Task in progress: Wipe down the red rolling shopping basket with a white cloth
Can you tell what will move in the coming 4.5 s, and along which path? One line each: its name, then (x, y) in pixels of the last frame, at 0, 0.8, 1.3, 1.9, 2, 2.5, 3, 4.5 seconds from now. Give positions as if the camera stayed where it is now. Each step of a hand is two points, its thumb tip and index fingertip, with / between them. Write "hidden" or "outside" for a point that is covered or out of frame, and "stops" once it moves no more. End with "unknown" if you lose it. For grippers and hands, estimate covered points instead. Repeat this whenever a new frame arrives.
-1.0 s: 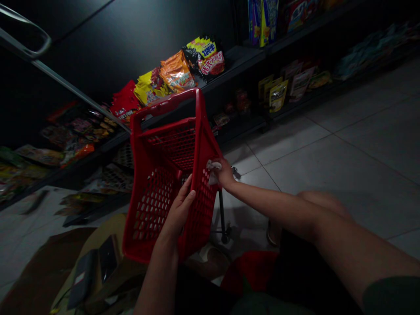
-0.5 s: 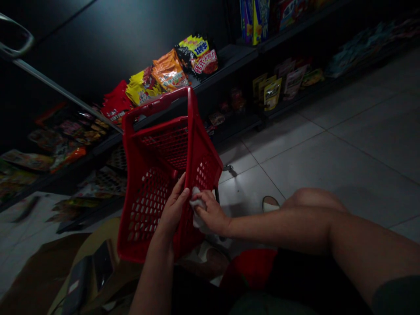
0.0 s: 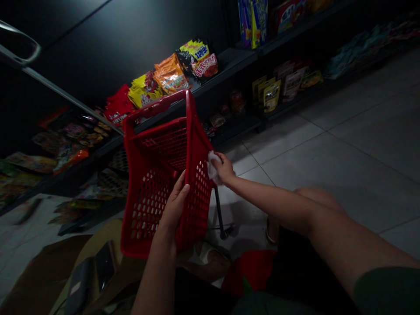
red rolling shopping basket: (169, 175) (171, 173) (171, 175) (168, 178) (168, 181) (160, 191) (156, 204) (175, 177)
white cloth: (214, 166) (202, 175) (210, 170) (216, 166) (212, 174) (200, 175) (190, 176) (198, 169)
left hand: (188, 184)/(186, 170) (189, 185)/(186, 171) (190, 188)/(187, 173) (191, 191)/(189, 176) (192, 191)/(190, 175) (179, 181)/(188, 167) (182, 200)/(193, 182) (169, 233)/(174, 240)
right hand: (211, 163)/(211, 157) (203, 183)/(201, 169) unknown

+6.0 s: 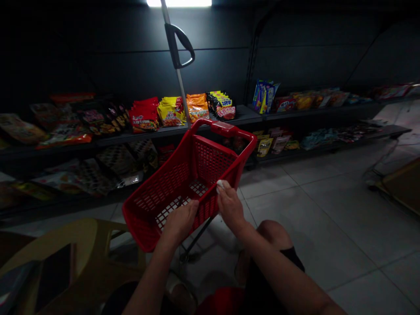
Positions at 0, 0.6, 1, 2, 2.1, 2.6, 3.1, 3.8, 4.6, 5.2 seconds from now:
red rolling shopping basket: (192, 184) (192, 184) (190, 186) (190, 186) (190, 188) (186, 191) (185, 189) (189, 189) (189, 189) (190, 184)
white cloth: (222, 186) (234, 185) (203, 211) (221, 175) (202, 195) (235, 173) (211, 194) (257, 154) (233, 169) (230, 184)
left hand: (195, 203)/(195, 210) (194, 207)/(193, 214) (192, 210)/(192, 212) (192, 211)/(190, 217) (190, 213)/(189, 217) (185, 217)/(184, 222) (184, 213)/(184, 218) (185, 212)/(185, 217) (215, 185)/(214, 179) (210, 183)/(209, 181)
right hand: (220, 196)/(215, 186) (238, 185)/(237, 177) (209, 212)/(207, 200) (224, 179)/(218, 173) (205, 199)/(197, 200) (241, 173)/(234, 169) (213, 196)/(207, 186) (257, 152)/(251, 148) (237, 174)/(235, 167) (232, 190)/(233, 184)

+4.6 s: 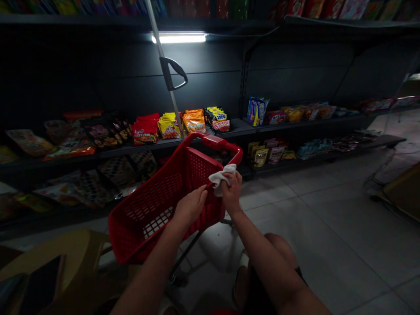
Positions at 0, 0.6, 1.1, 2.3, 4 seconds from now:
red rolling shopping basket: (179, 198) (181, 192) (178, 198) (159, 219) (158, 218)
white cloth: (222, 179) (221, 194) (221, 223) (213, 200) (200, 176)
left hand: (204, 193)/(204, 188) (200, 191)/(201, 190) (195, 197)/(197, 196) (207, 201)/(214, 194) (197, 172)/(200, 171)
right hand: (225, 182)/(224, 176) (224, 200)/(225, 193) (221, 213)/(223, 211) (213, 182)/(204, 168) (219, 193)/(212, 202)

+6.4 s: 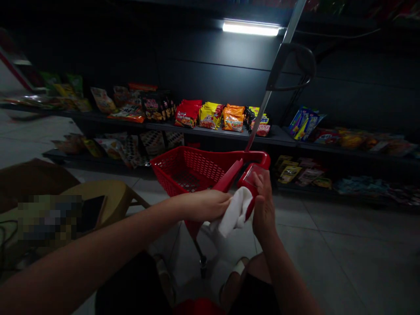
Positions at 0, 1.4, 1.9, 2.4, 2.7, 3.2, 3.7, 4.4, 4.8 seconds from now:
red rolling shopping basket: (207, 179) (201, 177) (196, 171) (194, 173) (196, 172) (192, 175) (195, 170) (202, 172) (203, 173)
white cloth: (235, 211) (183, 218) (211, 190) (241, 174) (204, 198) (230, 188) (213, 193) (235, 184) (245, 195)
left hand: (242, 203)/(238, 212) (187, 225)/(194, 207) (208, 198)/(209, 177) (243, 180)/(237, 174) (188, 207)/(204, 188) (225, 193)/(232, 178) (215, 207)/(214, 173) (193, 186)/(183, 192) (186, 189)/(177, 196)
right hand: (253, 197)/(261, 173) (230, 175)/(222, 174) (233, 170)/(227, 162) (246, 173)/(240, 173) (245, 177)/(238, 181) (245, 180)/(239, 171) (215, 200)/(212, 175) (228, 178)/(226, 177) (242, 197)/(241, 186)

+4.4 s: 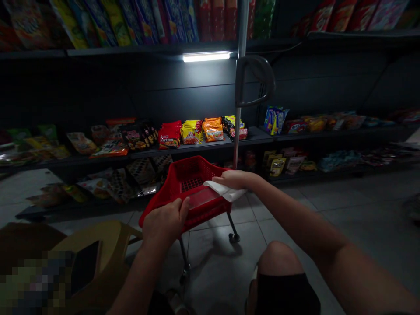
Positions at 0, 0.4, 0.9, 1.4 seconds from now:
white cloth: (226, 190) (235, 197) (241, 173) (242, 178)
left hand: (187, 202)/(179, 211) (181, 207)/(174, 216) (181, 203)/(175, 209) (174, 206)/(169, 213)
right hand: (218, 185)/(217, 185) (233, 199)/(230, 190) (240, 167)/(239, 160) (235, 171)/(230, 169)

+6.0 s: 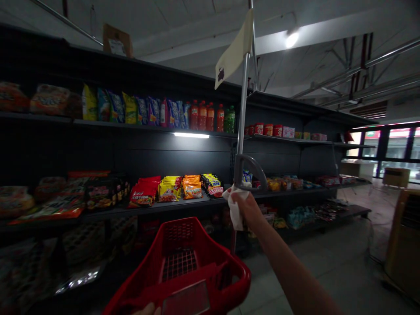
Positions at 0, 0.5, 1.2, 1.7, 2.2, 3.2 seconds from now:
red rolling shopping basket: hidden (178, 270) (178, 266) (179, 259) (181, 259) (169, 264)
white cloth: (234, 205) (230, 232) (225, 226) (213, 267) (220, 267) (203, 269)
right hand: (233, 195)/(231, 194) (224, 222)/(226, 217) (223, 220)/(224, 211) (211, 278)/(205, 251) (209, 280)/(212, 263) (195, 276)/(192, 261)

